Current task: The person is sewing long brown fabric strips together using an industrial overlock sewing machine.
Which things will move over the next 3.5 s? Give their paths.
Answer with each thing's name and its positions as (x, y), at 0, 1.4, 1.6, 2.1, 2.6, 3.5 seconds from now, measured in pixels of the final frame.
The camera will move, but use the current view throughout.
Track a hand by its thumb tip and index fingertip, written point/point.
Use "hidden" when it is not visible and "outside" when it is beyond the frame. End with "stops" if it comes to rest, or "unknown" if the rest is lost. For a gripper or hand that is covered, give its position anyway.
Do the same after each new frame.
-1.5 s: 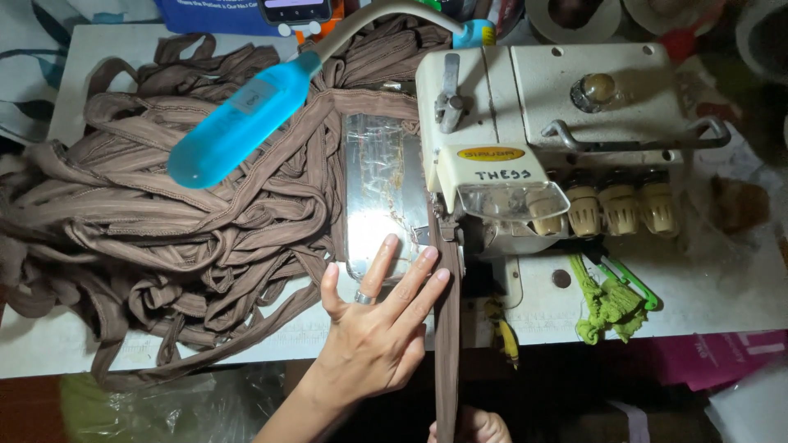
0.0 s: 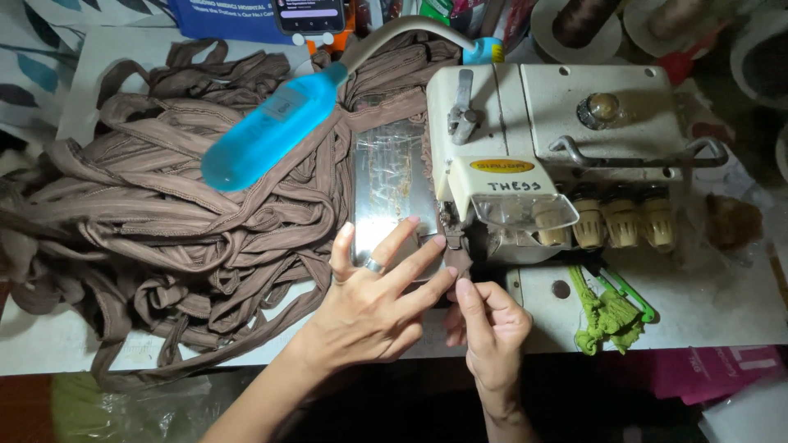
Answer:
brown fabric strip: (453, 246) (432, 165) stops
brown fabric strip: hidden hidden (292, 437) (315, 423) (472, 402) (488, 333)
left hand: (420, 312)/(450, 272) (302, 432)/(300, 429) outside/(272, 435) outside (480, 395)/(487, 379) (391, 277)/(400, 273)
right hand: (465, 285)/(450, 300) outside/(277, 404) (316, 438)/(322, 441) (459, 407)/(458, 407) (448, 414)/(446, 401) (586, 412)/(568, 377)

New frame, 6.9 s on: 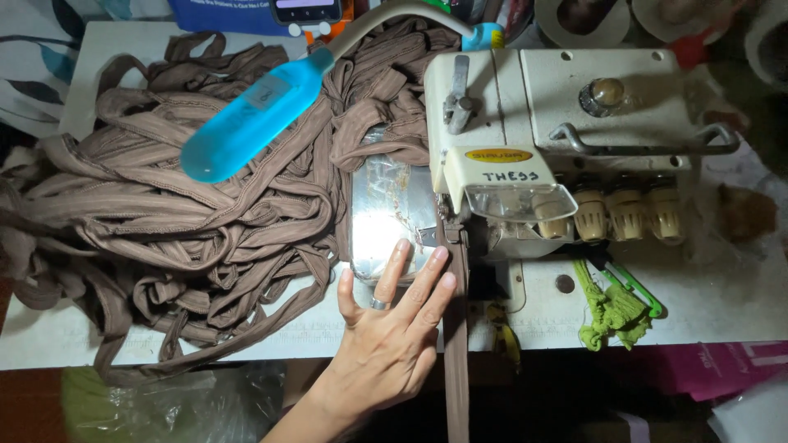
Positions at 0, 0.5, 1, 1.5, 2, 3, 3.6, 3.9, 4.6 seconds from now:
brown fabric strip: (456, 332) (453, 323) (452, 301) (452, 269) (448, 237) (402, 131) (406, 115) (425, 115) (350, 194)
left hand: (423, 342)/(451, 275) (420, 338)/(453, 275) (421, 341)/(459, 284) (433, 332)/(457, 285) (410, 313)/(449, 280) (406, 206)/(420, 184) (434, 180)/(430, 112) (434, 164)/(427, 113) (398, 224)/(417, 182)

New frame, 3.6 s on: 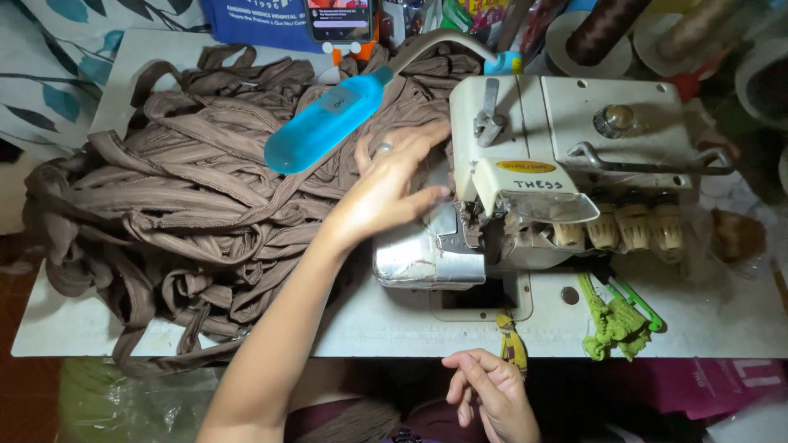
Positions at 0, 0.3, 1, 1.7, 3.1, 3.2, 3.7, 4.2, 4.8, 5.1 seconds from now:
brown fabric strip: (419, 129) (436, 131) (364, 200) (356, 204) (399, 209) stops
brown fabric strip: hidden hidden hidden hidden hidden hidden (297, 428) (301, 414) (453, 438) (518, 384)
left hand: (446, 189)/(446, 126) (446, 175)/(442, 128) (414, 226)/(435, 188) (426, 237)/(421, 188) (300, 438)/(292, 437) (295, 433)/(291, 436) (286, 436)/(284, 431) (197, 421)/(189, 402) (438, 422)/(428, 435) (510, 395)/(505, 382)
right hand: (463, 360)/(442, 365) (448, 360)/(430, 364) (446, 361)/(430, 366) (443, 366)/(428, 368) (386, 403)/(376, 397) (374, 412)/(364, 407) (306, 435)/(303, 424) (411, 431)/(420, 427) outside/(423, 435) (458, 397)/(466, 399)

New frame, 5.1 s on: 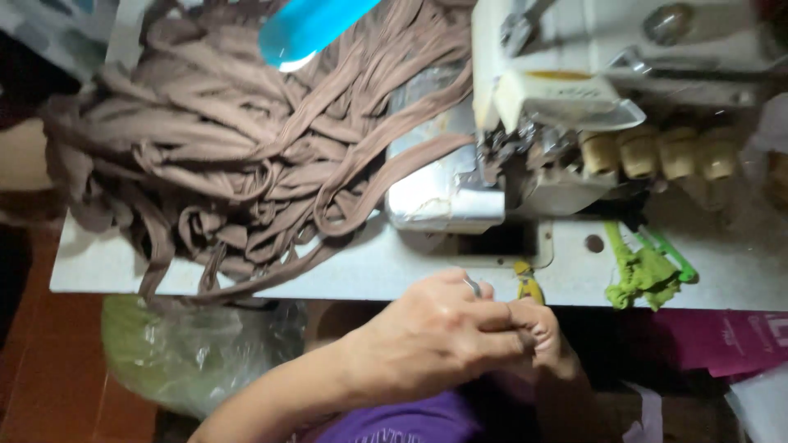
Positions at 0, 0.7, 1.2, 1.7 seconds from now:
brown fabric strip: (529, 338) (517, 281) (528, 296) (493, 292)
left hand: (520, 348)/(515, 336) (428, 213)/(454, 194) (419, 200)/(431, 204) (447, 183)/(426, 172)
right hand: (466, 351)/(474, 353) (567, 372)/(548, 326) (626, 396)/(612, 349) (556, 395)/(538, 348)

